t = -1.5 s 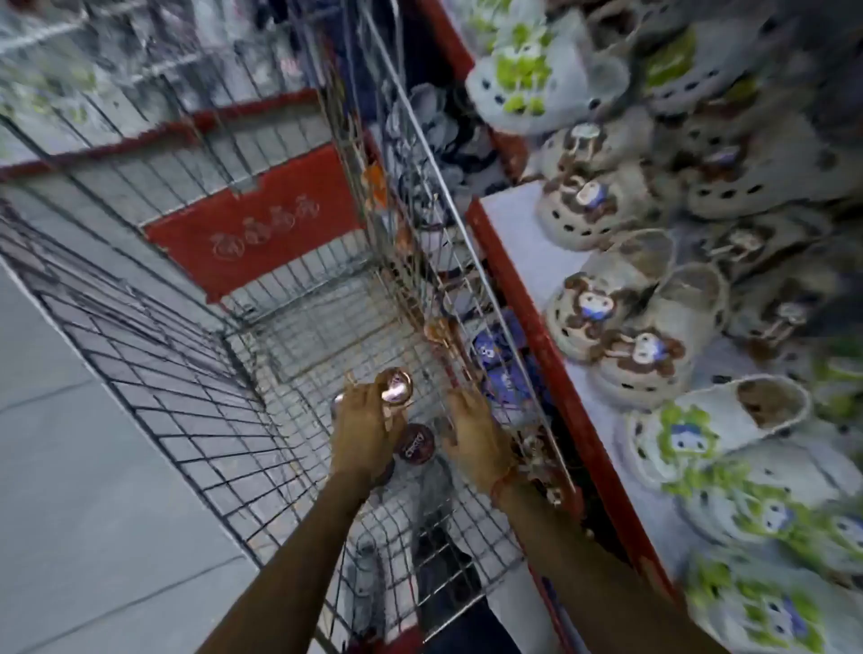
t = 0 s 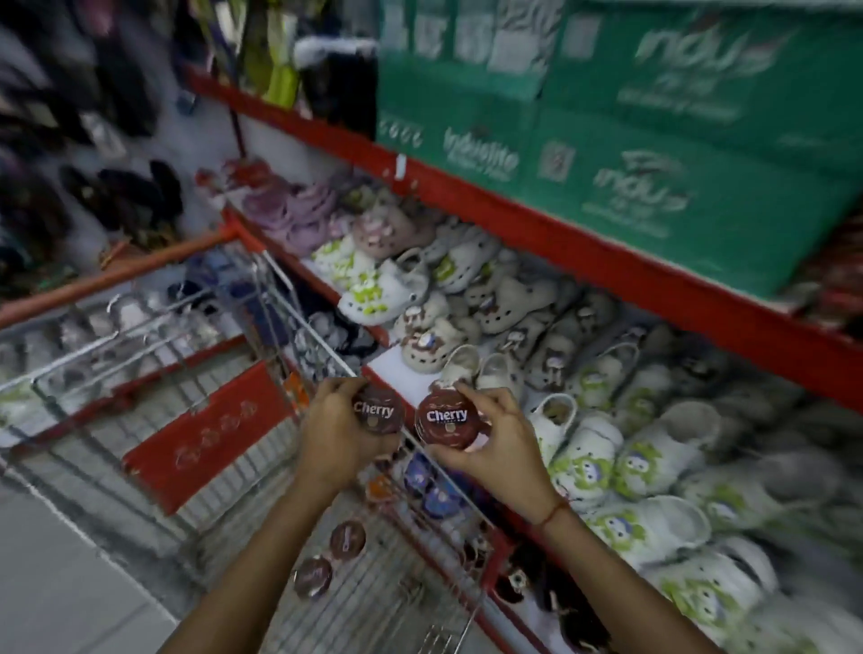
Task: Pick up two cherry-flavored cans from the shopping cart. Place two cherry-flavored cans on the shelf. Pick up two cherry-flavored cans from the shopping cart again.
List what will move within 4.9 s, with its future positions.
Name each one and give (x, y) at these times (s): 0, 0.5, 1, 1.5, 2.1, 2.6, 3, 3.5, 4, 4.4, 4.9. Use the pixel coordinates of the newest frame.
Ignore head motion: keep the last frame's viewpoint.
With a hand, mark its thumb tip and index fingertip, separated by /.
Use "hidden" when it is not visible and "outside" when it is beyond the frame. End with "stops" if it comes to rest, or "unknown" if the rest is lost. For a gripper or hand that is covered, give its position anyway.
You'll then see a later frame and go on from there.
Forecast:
round dark red Cherry tin: (378, 409) (664, 300) outside outside outside stops
round dark red Cherry tin: (448, 418) (831, 354) outside outside outside outside stops
round dark red Cherry tin: (311, 577) (311, 577) (311, 577) (311, 577) (311, 577) (311, 577) (311, 577) (311, 577) (307, 559) (311, 562) (293, 499)
round dark red Cherry tin: (347, 539) (347, 539) (347, 539) (347, 539) (347, 539) (347, 539) (347, 539) (347, 539) (345, 532) (346, 532) (338, 482)
left hand: (404, 442)/(369, 381) (780, 385)/(707, 256) outside outside outside (774, 315)/(765, 299) (397, 354)/(397, 348) (287, 466)/(284, 462) (323, 567)/(291, 554) (330, 567)/(299, 552) (320, 514)/(288, 492)
right hand: (428, 447)/(456, 381) (819, 400)/outside outside outside outside outside (464, 366)/(465, 351) (336, 466)/(334, 450) (354, 552)/(348, 513) (345, 550)/(345, 512) (330, 506)/(338, 466)

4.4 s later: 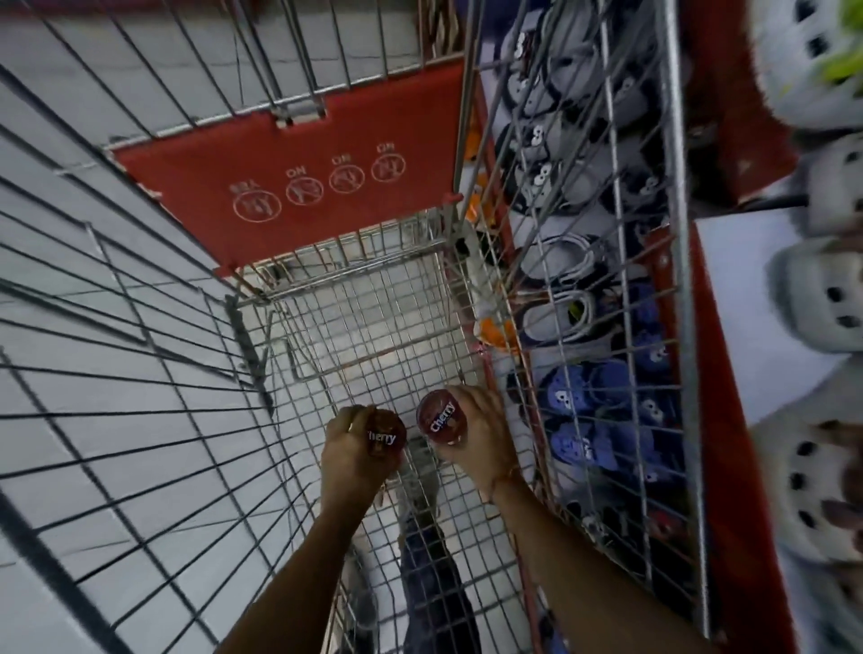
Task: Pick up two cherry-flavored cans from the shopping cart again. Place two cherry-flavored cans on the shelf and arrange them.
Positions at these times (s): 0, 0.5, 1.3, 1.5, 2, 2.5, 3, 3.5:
round dark red Cherry tin: (383, 434) (400, 447) hidden hidden hidden hidden hidden hidden
round dark red Cherry tin: (441, 417) (493, 474) hidden hidden hidden hidden hidden hidden
left hand: (403, 458)/(374, 409) (432, 496)/(395, 415) unknown
right hand: (430, 443)/(451, 389) (458, 509)/(506, 431) unknown

